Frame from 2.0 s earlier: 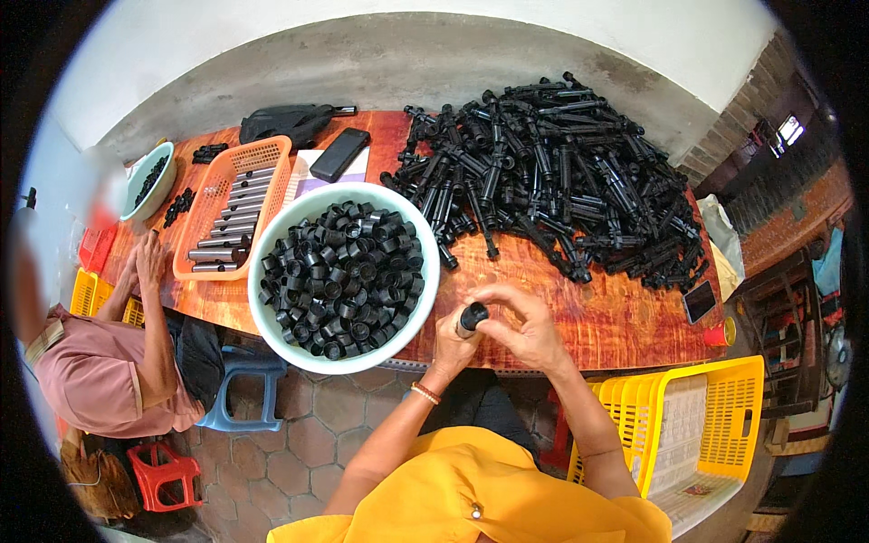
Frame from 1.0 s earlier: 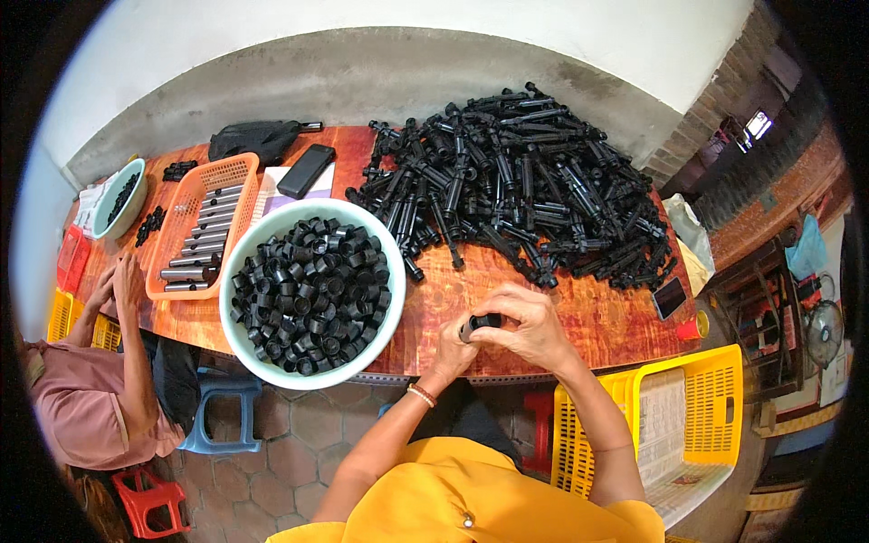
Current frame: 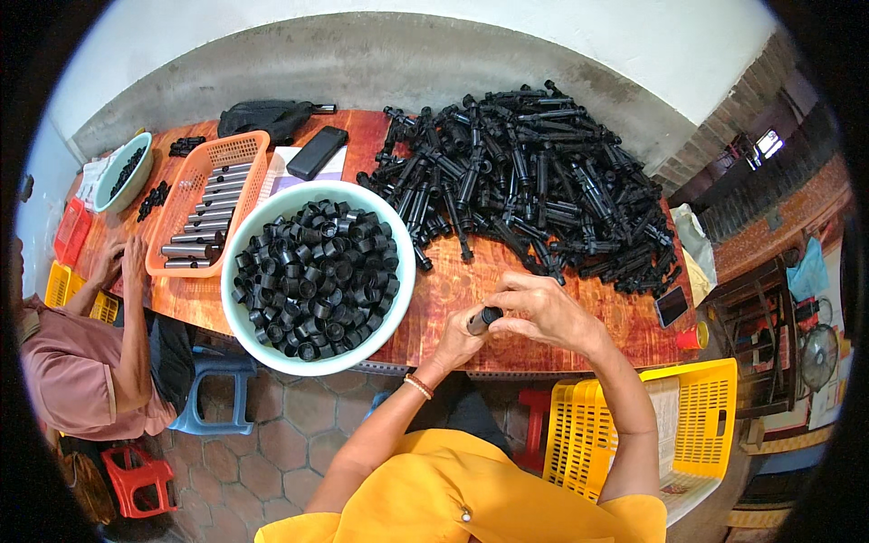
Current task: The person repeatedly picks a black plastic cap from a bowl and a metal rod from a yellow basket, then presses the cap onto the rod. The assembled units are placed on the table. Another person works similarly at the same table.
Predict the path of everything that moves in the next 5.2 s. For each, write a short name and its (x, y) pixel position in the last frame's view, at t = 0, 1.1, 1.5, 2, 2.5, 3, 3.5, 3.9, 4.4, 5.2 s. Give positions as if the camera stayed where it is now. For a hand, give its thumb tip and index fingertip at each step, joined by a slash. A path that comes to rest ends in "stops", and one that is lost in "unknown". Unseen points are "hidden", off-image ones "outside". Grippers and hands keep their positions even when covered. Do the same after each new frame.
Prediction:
metal tube: (478, 323) hidden hidden hidden (458, 339) (167, 209) (179, 225) (194, 243) (194, 243) hidden
black plastic cap: (492, 315) hidden hidden hidden (468, 322) (154, 192) hidden hidden hidden hidden
long black plastic insert: hidden hidden hidden hidden hidden hidden hidden hidden (484, 196) (629, 353)
left hand: (496, 325)/(491, 314) (483, 328)/(482, 309) (483, 332)/(481, 318) (501, 331)/(497, 326) (480, 334)/(470, 331) (181, 205)/(178, 213) (189, 220)/(191, 199) (225, 204)/(225, 184) (407, 326)/(414, 307) (469, 345)/(469, 331)
right hand: (497, 329)/(492, 303) (414, 318)/(443, 315) (421, 342)/(444, 332) (433, 301)/(461, 308) (527, 276)/(510, 262) (491, 335)/(499, 319) (491, 336)/(499, 321) (465, 237)/(485, 215) (486, 225)/(495, 208) (632, 379)/(617, 368)

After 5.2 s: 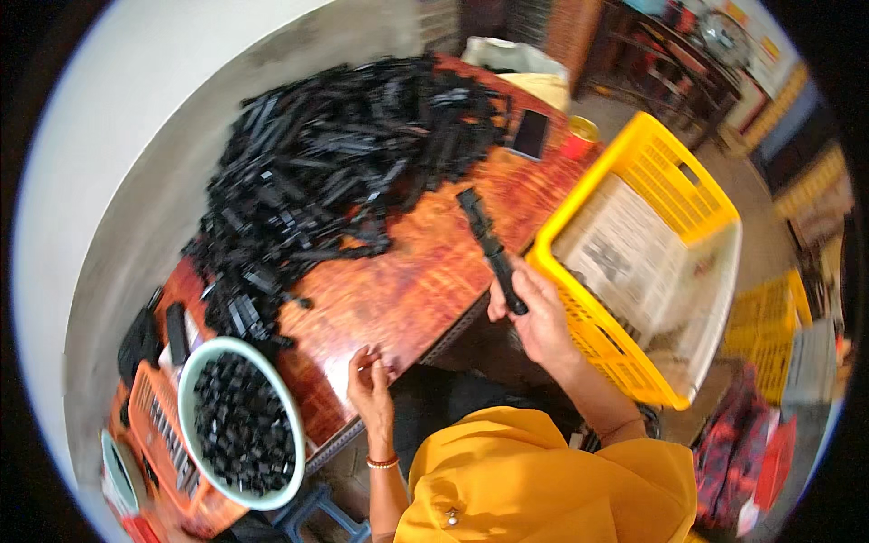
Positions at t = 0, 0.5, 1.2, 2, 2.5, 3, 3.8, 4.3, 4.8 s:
long black plastic insert: (492, 251) (634, 260) (581, 273) (576, 271) (574, 272) (610, 255) (501, 215) (310, 308) (317, 293)
bunch of three metal tubes: hidden (582, 293) (582, 293) (582, 293) (577, 293) (594, 278) (451, 318) (314, 371) (311, 359)
metal tube: hidden hidden hidden hidden hidden (593, 295) (504, 297) (349, 341) (341, 332)
left hand: (375, 362)/(367, 349) (366, 351)/(373, 350) (369, 352)/(368, 356) (370, 353)/(368, 356) (370, 353)/(370, 354) (376, 351)/(377, 352) (376, 354)/(376, 347) (348, 367)/(312, 361) (355, 357)/(313, 364)
right hand: (518, 273)/(496, 274) (618, 269)/(617, 273) (569, 282)/(569, 281) (566, 280)/(565, 278) (563, 282)/(565, 284) (598, 267)/(604, 263) (485, 249)/(476, 235) (310, 338)/(308, 327) (311, 316)/(303, 300)

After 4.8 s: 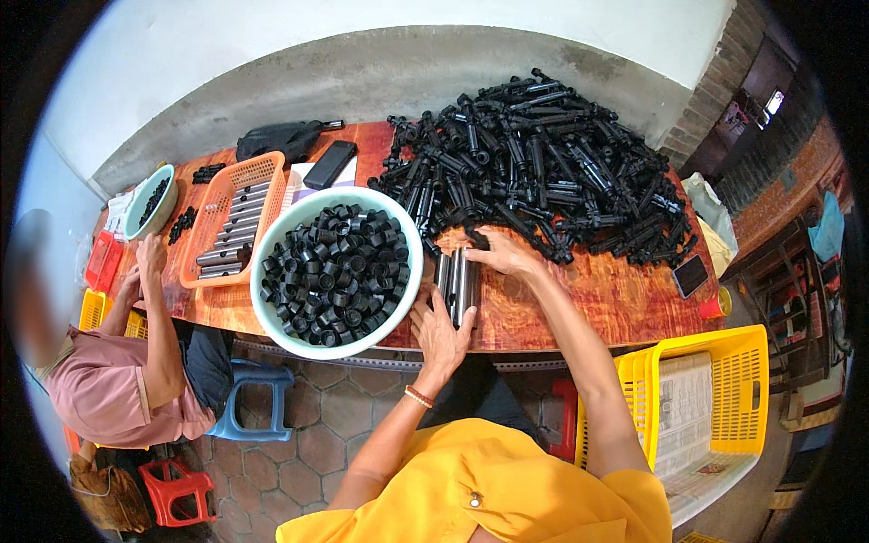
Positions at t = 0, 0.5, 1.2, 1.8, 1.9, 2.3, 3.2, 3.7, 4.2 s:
long black plastic insert: (482, 244) (489, 270) (499, 284) (535, 308) (530, 314) (565, 319) (524, 346) (521, 357) (529, 384)
metal tube: (471, 286) (482, 295) (495, 310) (504, 315) (499, 319) (495, 334) (473, 321) (483, 331) (477, 311)
left hand: (472, 311)/(432, 288) (475, 332)/(424, 298) (469, 337)/(418, 305) (493, 376)/(465, 335) (493, 372)/(473, 339) (461, 347)/(459, 329) (484, 308)/(490, 308) (508, 329)/(507, 325) (488, 290)/(488, 301)
right hand: (465, 255)/(464, 239) (479, 288)/(488, 276) (492, 302)/(509, 284) (508, 327)/(508, 317) (501, 334)/(503, 321) (532, 329)/(531, 314) (516, 357)/(520, 342) (515, 361)/(518, 345) (531, 386)/(516, 385)

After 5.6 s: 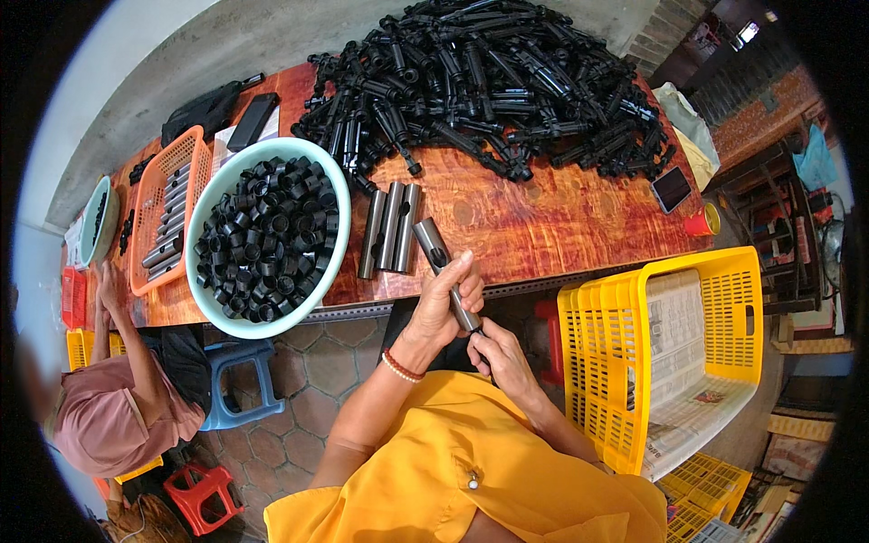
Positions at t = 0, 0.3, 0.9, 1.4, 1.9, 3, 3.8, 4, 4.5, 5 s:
long black plastic insert: (479, 335) (480, 334) (477, 335) (489, 325) (489, 316) (512, 314) (512, 319) (496, 310) (496, 313) (501, 319)
metal tube: (447, 274) (447, 276) (446, 279) (437, 269) (419, 257) (436, 254) (451, 264) (436, 259) (444, 263) (455, 272)
left hand: (464, 252)/(460, 274) (469, 254)/(463, 278) (467, 255)/(457, 282) (447, 242)/(442, 275) (418, 220)/(427, 250) (444, 221)/(434, 252) (458, 233)/(448, 263) (443, 226)/(435, 257) (454, 234)/(444, 266) (467, 243)/(457, 274)
right hand: (474, 335)/(467, 343) (479, 334)/(468, 344) (475, 336)/(472, 347) (478, 326)/(477, 313) (486, 325)/(501, 310) (564, 310)/(536, 256) (565, 314)/(539, 248) (584, 328)/(559, 254) (592, 297)/(559, 241) (575, 281)/(540, 231)

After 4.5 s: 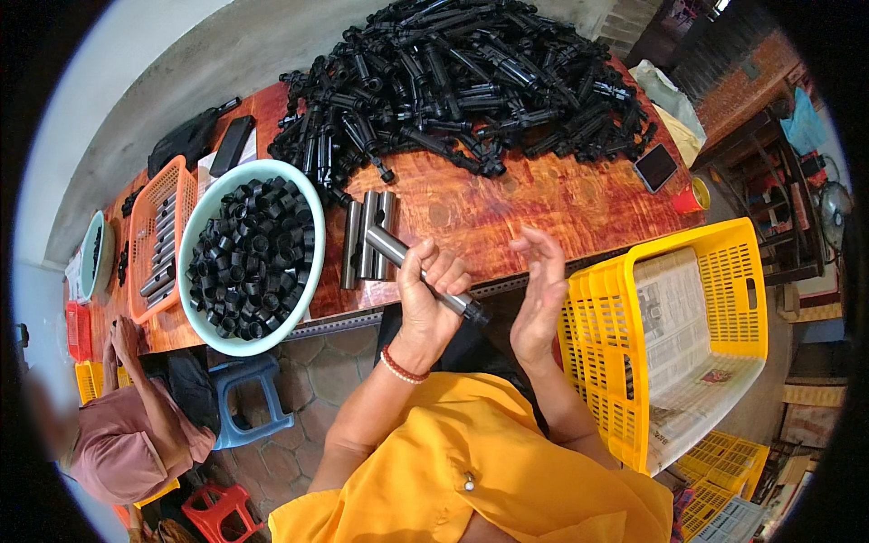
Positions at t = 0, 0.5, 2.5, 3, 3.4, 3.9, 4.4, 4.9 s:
long black plastic insert: (474, 312) (480, 318) (437, 242) hidden hidden hidden hidden hidden
metal tube: (417, 267) (428, 275) (435, 254) (451, 251) (456, 252) stops
black plastic cap: hidden hidden (442, 222) (444, 234) (449, 235) (455, 244) (451, 238) (458, 235)
left hand: (424, 237)/(417, 270) (438, 245)/(431, 277) (462, 247)/(450, 257) (473, 252)/(468, 239) (477, 252)/(468, 241) (483, 259)/(477, 250) (481, 263)/(475, 258) (479, 252)/(473, 243)
right hand: (565, 287)/(529, 233) (545, 273)/(509, 225) (447, 235)/(441, 217) (453, 250)/(450, 227) (449, 252)/(449, 216) (469, 259)/(443, 230) (464, 253)/(438, 229) (463, 248)/(452, 220)

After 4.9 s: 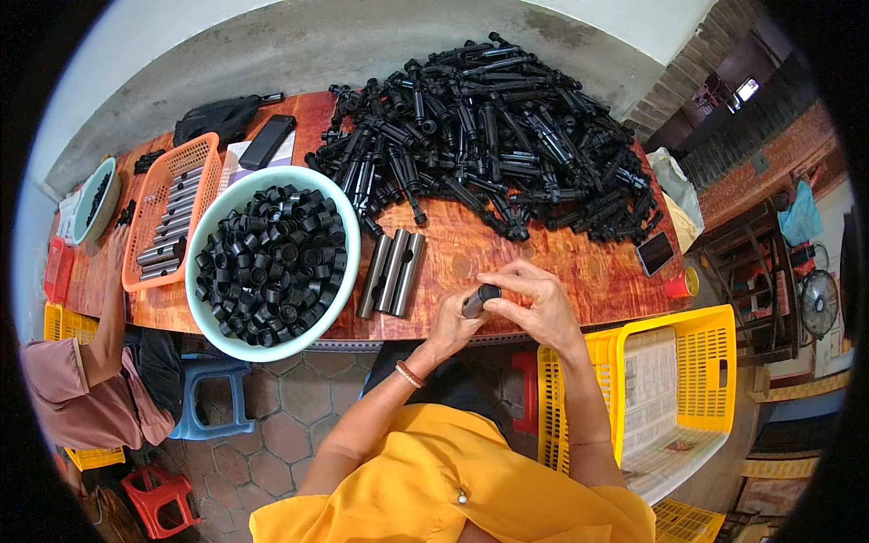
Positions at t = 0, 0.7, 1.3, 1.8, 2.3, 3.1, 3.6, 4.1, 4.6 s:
metal tube: (474, 304) (470, 313) hidden hidden hidden (466, 312) (165, 204) (166, 235) (157, 257)
black plastic cap: (489, 292) (477, 309) hidden hidden hidden (475, 300) (171, 185) hidden hidden
left hand: (493, 308)/(488, 299) (488, 314)/(480, 311) (482, 316)/(477, 313) (475, 313)/(471, 310) (486, 310)/(482, 307) (489, 309)/(478, 311) (173, 224)/(161, 201) (168, 231)/(175, 222) (171, 207)/(174, 190)
right hand: (492, 304)/(486, 277) (478, 311)/(481, 280) (429, 315)/(439, 309) (419, 329)/(435, 310) (419, 304)/(439, 295) (490, 255)/(475, 232) (497, 302)/(502, 280) (488, 305)/(495, 288) (473, 270)/(476, 260)

